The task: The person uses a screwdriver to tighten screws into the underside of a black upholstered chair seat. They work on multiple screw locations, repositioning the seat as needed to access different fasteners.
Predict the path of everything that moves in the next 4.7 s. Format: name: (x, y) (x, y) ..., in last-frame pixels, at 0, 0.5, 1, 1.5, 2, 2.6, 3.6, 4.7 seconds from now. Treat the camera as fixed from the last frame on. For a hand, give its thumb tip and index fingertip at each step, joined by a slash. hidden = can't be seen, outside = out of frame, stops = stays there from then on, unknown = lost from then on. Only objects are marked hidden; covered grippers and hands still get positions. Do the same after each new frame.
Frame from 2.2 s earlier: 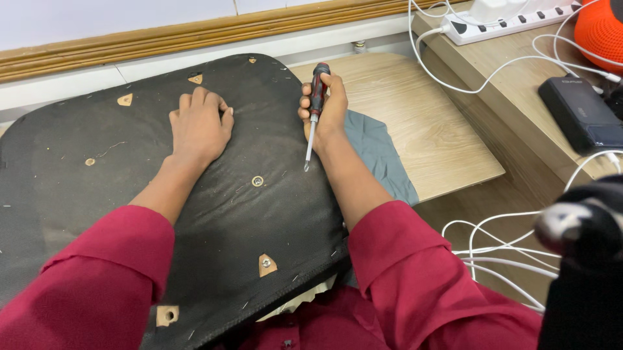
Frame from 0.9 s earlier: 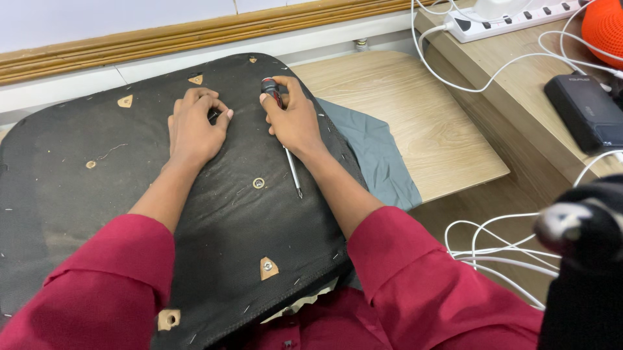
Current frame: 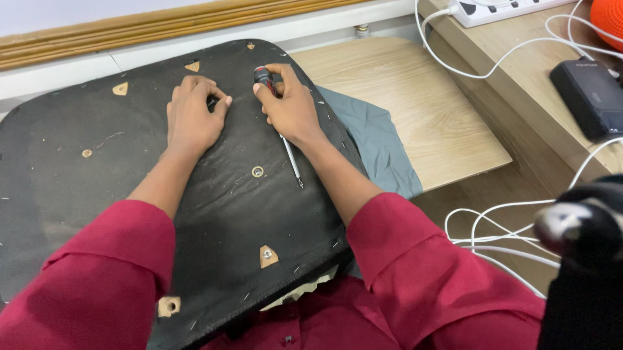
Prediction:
left hand: (228, 103)/(223, 101) (225, 103)/(222, 100) (224, 101)/(221, 98) (226, 104)/(224, 99) (229, 104)/(225, 99) (227, 103)/(222, 86) (227, 105)/(225, 76) (228, 105)/(230, 93)

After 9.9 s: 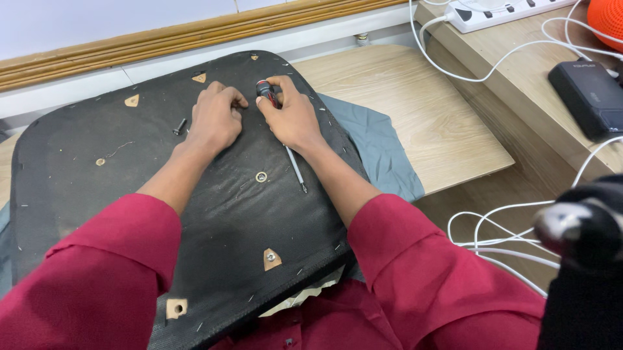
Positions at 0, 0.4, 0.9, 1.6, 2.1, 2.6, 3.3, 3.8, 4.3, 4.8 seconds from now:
red and black screwdriver: (277, 124) (278, 124) (279, 124) (281, 124) (282, 124) (279, 125) (294, 95) (328, 97) (332, 98) (337, 129)
bunch of dark screws: hidden hidden hidden hidden (214, 131) (214, 131) (207, 118) (207, 117) (200, 104) (188, 122)
dark metal screw: (180, 126) (180, 126) (180, 126) (180, 126) (221, 106) (219, 116) hidden hidden hidden hidden
left hand: (233, 112)/(244, 107) (233, 110)/(238, 104) (238, 117)/(237, 103) (236, 108)/(229, 90) (220, 96)/(216, 90) (216, 106)/(211, 98) (216, 118)/(218, 114) (216, 116)/(217, 113) (207, 105)/(207, 98) (191, 92)/(172, 78)
right hand: (259, 100)/(269, 84) (260, 100)/(268, 84) (260, 100)/(269, 85) (261, 100)/(270, 84) (263, 100)/(273, 84) (263, 100)/(271, 85) (277, 89)/(286, 62) (325, 97)/(326, 81) (331, 90)/(331, 86) (301, 102)/(322, 102)

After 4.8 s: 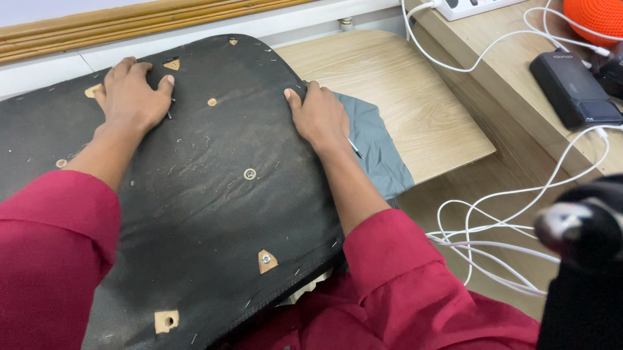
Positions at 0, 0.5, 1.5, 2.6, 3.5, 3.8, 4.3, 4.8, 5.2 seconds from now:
black upholstered chair seat: (156, 192) (145, 203) (139, 208) (142, 197) (138, 198) (134, 199) (130, 205) (150, 204) (158, 209)
red and black screwdriver: (336, 124) (336, 124) (308, 78) (297, 80) stops
bunch of dark screws: (167, 113) (148, 122) hidden hidden hidden hidden hidden hidden hidden
left hand: (169, 80)/(148, 65) (136, 93)/(124, 82) (152, 97)/(144, 89) (128, 109)/(135, 96) (133, 108)/(129, 97) (135, 110)/(130, 101) (171, 106)/(160, 95) (166, 99)/(166, 83) (168, 104)/(169, 86)
right hand: (289, 91)/(311, 91) (263, 85)/(280, 80) (312, 80)/(324, 69) (288, 98)/(309, 100) (300, 126)/(335, 119) (286, 98)/(316, 88) (254, 74)/(277, 61) (244, 64)/(275, 34) (258, 53)/(273, 40)

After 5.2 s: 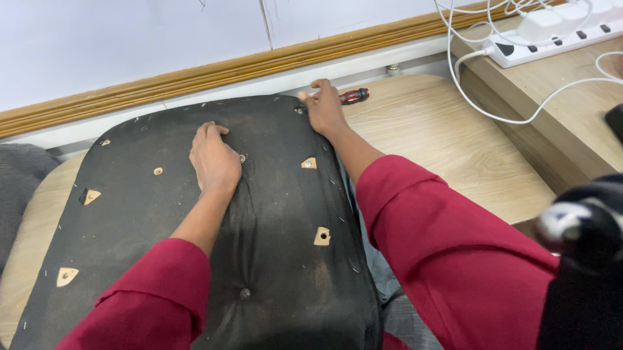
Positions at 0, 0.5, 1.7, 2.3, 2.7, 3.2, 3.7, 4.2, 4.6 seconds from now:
black upholstered chair seat: (206, 243) (204, 245) (207, 228) (208, 234) (210, 235) (207, 229) stops
red and black screwdriver: (343, 99) (342, 117) (323, 119) (329, 122) (340, 131) (315, 70) (338, 124) (328, 121) (323, 120)
bunch of dark screws: hidden hidden hidden hidden hidden hidden (235, 152) (230, 146) (232, 133)
left hand: (222, 146)/(224, 130) (219, 151)/(223, 137) (230, 148)/(224, 130) (216, 144)/(226, 136) (229, 156)/(237, 143) (229, 161)/(235, 146) (250, 155)/(238, 140) (260, 156)/(223, 130) (259, 147)/(242, 127)
right hand: (302, 98)/(317, 85) (354, 121)/(353, 111) (296, 132)/(327, 133) (302, 127)/(333, 128) (311, 141)/(324, 147) (297, 90)/(307, 96) (325, 135)/(336, 129) (315, 141)/(328, 131) (315, 137)/(328, 124)

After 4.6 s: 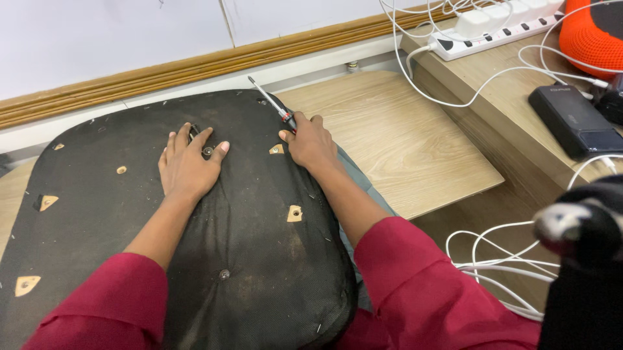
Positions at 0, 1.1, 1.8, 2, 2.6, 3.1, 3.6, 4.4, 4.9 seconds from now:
red and black screwdriver: (286, 117) (202, 99) (193, 92) (198, 86) (185, 87) (192, 88) (174, 91) (185, 87) (185, 85)
bunch of dark screws: (194, 134) (191, 160) stops
left hand: (224, 147)/(205, 127) (206, 158)/(198, 150) stops
right hand: (282, 135)/(294, 122) (180, 73)/(193, 38) (169, 60)/(189, 25) (176, 42)/(187, 17) (157, 55)/(156, 18) (177, 53)/(170, 17) (137, 70)/(132, 23) (166, 55)/(148, 17) (167, 56)/(158, 16)

